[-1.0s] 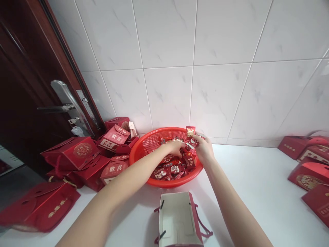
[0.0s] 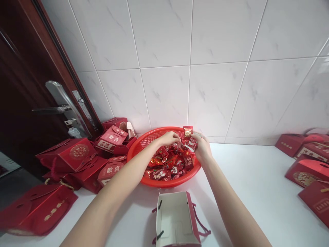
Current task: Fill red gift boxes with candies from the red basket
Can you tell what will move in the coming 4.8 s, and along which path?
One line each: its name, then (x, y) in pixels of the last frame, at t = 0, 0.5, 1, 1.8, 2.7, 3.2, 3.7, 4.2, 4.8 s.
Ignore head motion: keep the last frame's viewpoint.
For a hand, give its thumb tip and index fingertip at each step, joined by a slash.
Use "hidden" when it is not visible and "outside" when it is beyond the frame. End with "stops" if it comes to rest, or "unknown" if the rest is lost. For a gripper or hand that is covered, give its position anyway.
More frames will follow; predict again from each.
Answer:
bunch of red wrapped candies: (190, 139) (194, 137) (193, 138) (193, 139) (192, 138) (191, 140) (193, 152) (213, 229) (193, 204)
red candy packet with white label: hidden hidden hidden hidden (180, 137) (184, 132) (179, 144) (182, 196) (182, 182)
left hand: (180, 141)/(180, 145) (181, 150)/(186, 148) unknown
right hand: (190, 135)/(192, 131) (196, 134)/(200, 131) (195, 134)/(199, 131) (194, 134)/(198, 131) (192, 134)/(193, 132) (189, 134)/(192, 133) (182, 144)/(186, 147) (191, 217)/(201, 221) (185, 193)/(196, 208)

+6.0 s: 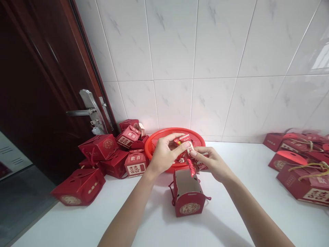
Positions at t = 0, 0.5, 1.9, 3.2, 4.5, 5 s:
bunch of red wrapped candies: (193, 159) (197, 160) (198, 161) (199, 165) (185, 155) (186, 185)
red candy packet with white label: (189, 146) (189, 146) (182, 150) (173, 164) hidden hidden
left hand: (191, 143)/(189, 138) (190, 144)/(190, 137) (183, 142)/(188, 140) (183, 169)/(177, 175) (192, 153)/(194, 144) (180, 149)/(181, 140)
right hand: (190, 151)/(196, 163) (192, 151)/(196, 159) (193, 159)/(191, 155) (194, 157)/(194, 155) (184, 159)/(185, 151) (187, 172)/(188, 175)

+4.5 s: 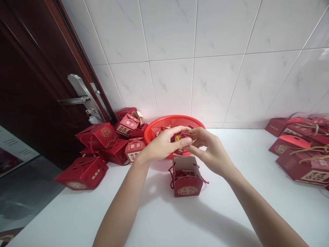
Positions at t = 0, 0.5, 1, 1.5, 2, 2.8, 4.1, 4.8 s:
red gift box with cord handles: (187, 178) (187, 178) (187, 178) (187, 178) (187, 180) (188, 180) (191, 184) (194, 193)
bunch of red wrapped candies: (185, 141) (186, 170) (186, 173) (186, 173) (187, 181) (190, 178) hidden hidden
left hand: (192, 138)/(195, 130) (180, 135)/(181, 126) (191, 156)/(191, 134) (176, 162)/(180, 164) (173, 168)/(183, 166) (185, 169)/(179, 170) (189, 171)/(190, 167) (181, 171)/(185, 168)
right hand: (184, 145)/(185, 137) (187, 158)/(188, 161) (187, 145)/(185, 148) (190, 153)/(187, 159) (192, 157)/(190, 155) (194, 171)/(186, 156) (194, 175)/(194, 164) (194, 174)/(189, 162)

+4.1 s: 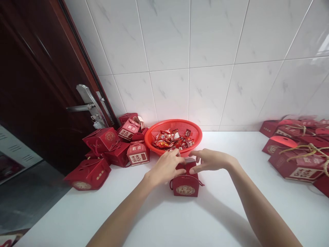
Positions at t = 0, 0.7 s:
left hand: (185, 170)/(186, 167) (178, 169)/(181, 167)

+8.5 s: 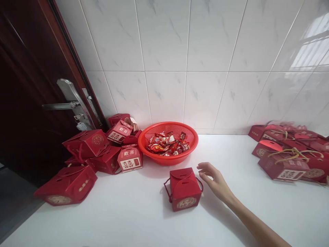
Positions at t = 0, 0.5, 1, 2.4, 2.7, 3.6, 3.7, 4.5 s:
red gift box with cord handles: (185, 190) (184, 190) (185, 190) (194, 187) (194, 188) (207, 187) (207, 188) (211, 195)
right hand: (200, 172)/(197, 168) (194, 178)/(189, 176) (203, 170)/(200, 165) (205, 165)/(200, 159) (195, 170)/(191, 167) (205, 162)/(204, 158) (206, 163)/(204, 159) (209, 169)/(208, 165)

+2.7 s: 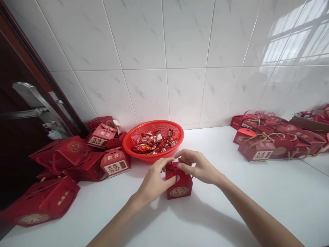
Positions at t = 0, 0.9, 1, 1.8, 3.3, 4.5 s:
red gift box with cord handles: (179, 181) (188, 178) (189, 179) (192, 184) hidden hidden
left hand: (175, 175)/(176, 159) (161, 180)/(158, 182) (160, 182)/(156, 185) outside (151, 218)/(154, 210) (91, 169)/(90, 166)
right hand: (178, 164)/(175, 162) (186, 156)/(186, 152) (187, 156)/(186, 153) (189, 161)/(190, 158) unknown

